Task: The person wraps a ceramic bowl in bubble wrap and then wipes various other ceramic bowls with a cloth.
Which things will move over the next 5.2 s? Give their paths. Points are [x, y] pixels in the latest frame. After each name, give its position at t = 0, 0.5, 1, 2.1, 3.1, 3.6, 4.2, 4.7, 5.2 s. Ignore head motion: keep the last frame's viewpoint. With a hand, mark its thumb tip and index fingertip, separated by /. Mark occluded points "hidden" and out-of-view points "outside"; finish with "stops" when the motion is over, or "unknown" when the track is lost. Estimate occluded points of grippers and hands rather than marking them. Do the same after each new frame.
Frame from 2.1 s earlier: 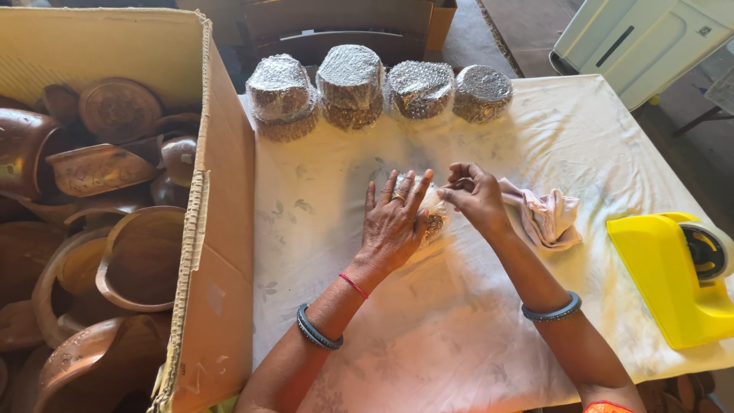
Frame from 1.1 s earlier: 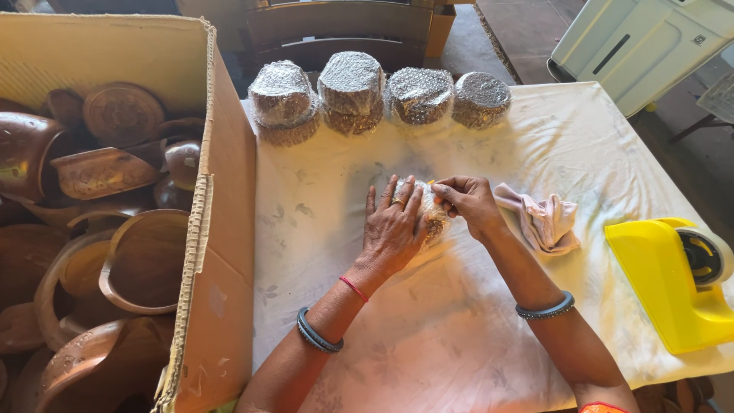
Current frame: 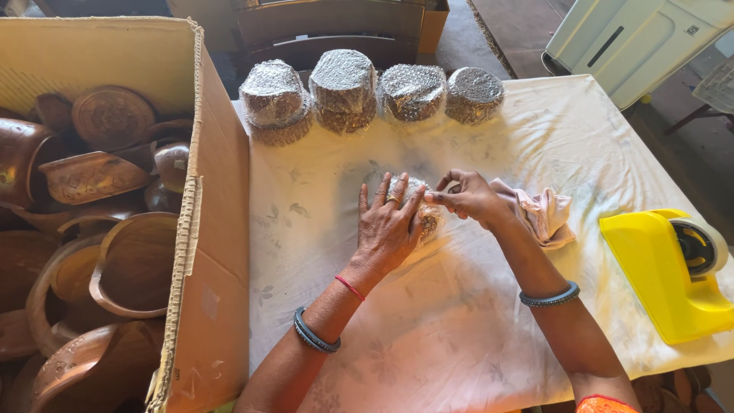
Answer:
left hand: [418, 213]/[423, 184] [416, 214]/[423, 184] [388, 193]/[380, 179] [409, 212]/[403, 199] [413, 212]/[407, 199] [414, 211]/[407, 199] [415, 212]/[407, 197] [419, 213]/[411, 199] [369, 188]/[364, 197]
right hand: [429, 198]/[438, 191] [442, 205]/[437, 211] [446, 206]/[437, 202] outside/[725, 286] outside [547, 254]/[545, 254] [415, 191]/[422, 195] [426, 197]/[436, 200] [448, 195]/[444, 210]

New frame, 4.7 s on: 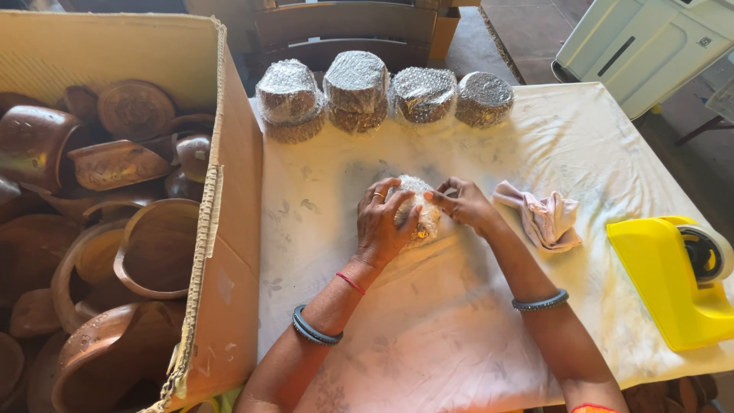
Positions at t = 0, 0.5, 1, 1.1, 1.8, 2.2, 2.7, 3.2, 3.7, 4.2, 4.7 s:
bubble-wrapped bowl: [415, 210] [414, 212] [416, 187] [409, 195] [414, 195] [408, 202] [412, 219] [471, 147] [541, 81] [494, 71] [487, 74]
left hand: [417, 208]/[411, 195] [371, 185]/[367, 194] [358, 168]/[368, 162] [361, 174]/[367, 167] [389, 191]/[374, 169] [370, 184]/[364, 170] [372, 185]/[388, 182] [365, 183]/[374, 179] [377, 189]/[380, 186] [384, 193]/[385, 186] [385, 197]/[386, 189]
right hand: [426, 195]/[436, 198] [447, 193]/[443, 208] [437, 207]/[442, 176] [435, 211]/[431, 185] [419, 225]/[438, 169] [447, 192]/[444, 185] [420, 205]/[415, 211] [490, 145]/[488, 154] [559, 89]/[553, 102] [520, 69]/[517, 82] [511, 69]/[508, 83]

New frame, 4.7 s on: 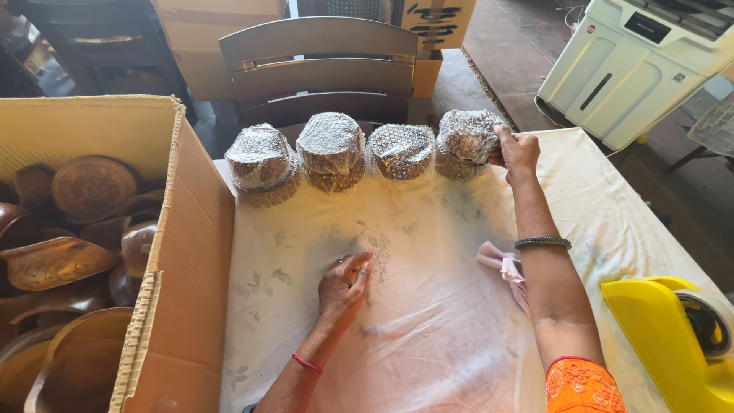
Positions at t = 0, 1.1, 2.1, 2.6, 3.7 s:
bubble-wrapped bowl: [470, 135] [508, 142] [505, 144] [513, 145] [523, 157]
pink cloth: [508, 272] [508, 272] [508, 272] [508, 272] [501, 294]
left hand: [367, 265]/[369, 255] [370, 272]/[370, 261] [369, 274]/[370, 264] [370, 275]/[373, 264] [389, 306]/[391, 285]
right hand: [497, 126]/[495, 138] [527, 148]/[518, 159] [512, 139]/[514, 133] [502, 164]/[540, 131] [495, 320]/[509, 279]

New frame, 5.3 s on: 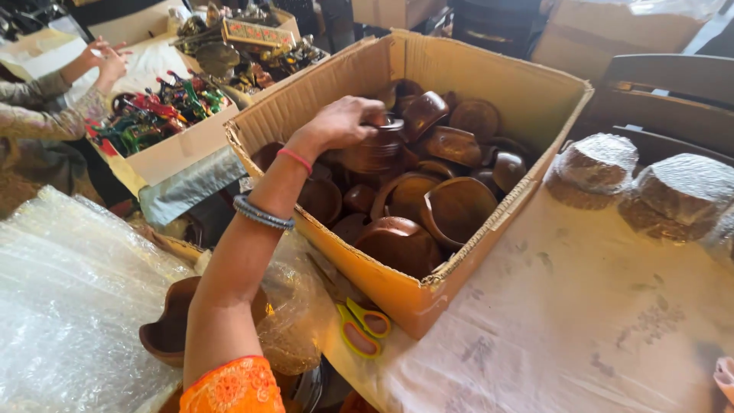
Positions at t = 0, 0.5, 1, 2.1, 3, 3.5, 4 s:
pink cloth: hidden hidden outside hidden hidden [723, 398] outside
small brown wavy-rimmed bowl: hidden hidden hidden hidden [419, 111] [415, 88] outside
ribbed brown pot: [374, 147] [368, 171] stops
small brown curved bowl: [270, 156] [306, 172] [375, 111] [433, 156] [412, 153] stops
left hand: [370, 137]/[375, 127] [307, 174]/[298, 161] [361, 110]/[361, 84] [473, 168]/[460, 154] [403, 121]/[414, 100] [425, 97]/[417, 81] outside

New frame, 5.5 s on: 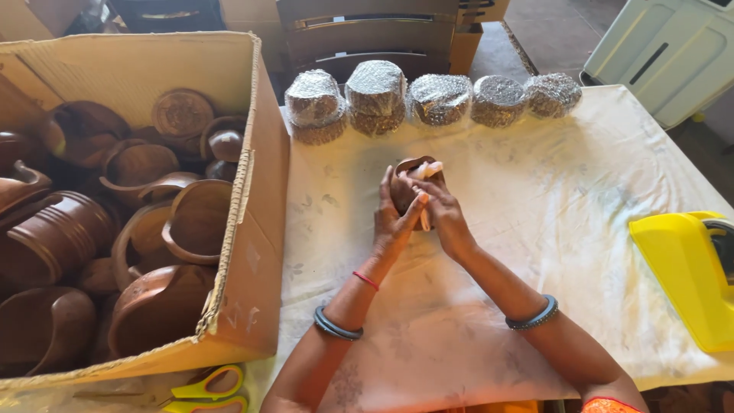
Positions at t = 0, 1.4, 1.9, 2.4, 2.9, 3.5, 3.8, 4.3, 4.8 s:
pink cloth: [425, 184] [419, 210] [413, 227] [419, 188] [458, 186] [447, 191] [439, 228] [449, 217] [439, 200]
small brown wavy-rimmed bowl: [411, 184] [433, 191] [426, 196] [420, 204] [404, 197] [424, 201] [422, 196] [421, 209] [424, 198]
left hand: [423, 195]/[393, 167] [415, 198]/[399, 165] [411, 190]/[398, 165] [413, 191]/[398, 167] [385, 185]/[377, 170] [413, 212]/[432, 174] [403, 208]/[401, 171] [405, 202]/[411, 169] [435, 199]/[420, 171]
right hand: [427, 190]/[413, 178] [425, 222]/[413, 193] [411, 225]/[404, 204] [426, 213]/[424, 202] [465, 189]/[463, 195] [444, 198]/[448, 172] [433, 207]/[437, 203] [441, 204]/[447, 188] [421, 220]/[421, 196]

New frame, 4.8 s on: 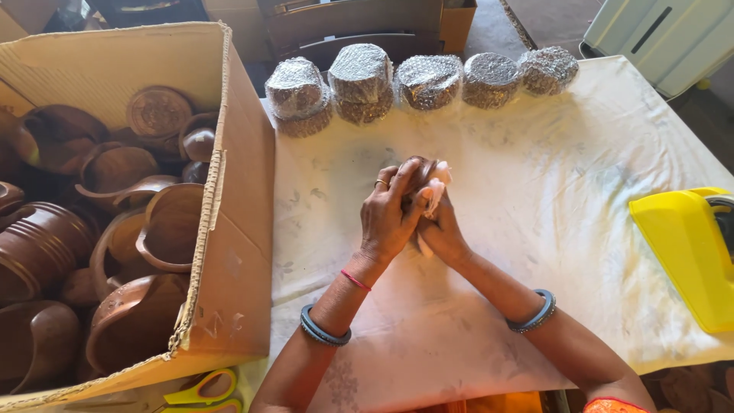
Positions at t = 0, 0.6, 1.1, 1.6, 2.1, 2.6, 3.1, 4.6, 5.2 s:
pink cloth: [434, 189] [416, 200] [419, 238] [461, 193] [457, 183] [432, 171] [422, 174] [424, 191] [431, 175]
small brown wavy-rimmed bowl: [416, 189] [412, 197] [413, 196] [390, 199] [390, 178] [394, 188] [404, 196] [419, 220] [418, 216]
left hand: [427, 190]/[411, 161] [418, 182]/[408, 158] [419, 187]/[410, 163] [369, 171]/[365, 165] [411, 184]/[404, 194] [404, 190]/[404, 216] [410, 204]/[408, 222] [419, 197]/[433, 203] [410, 192]/[426, 199]
right hand: [416, 211]/[415, 186] [419, 218]/[414, 198] [419, 238]/[410, 219] [473, 176]/[461, 166] [474, 172]/[466, 164] [424, 190]/[422, 171] [423, 200]/[426, 177] [422, 213]/[430, 174] [436, 184]/[443, 161]

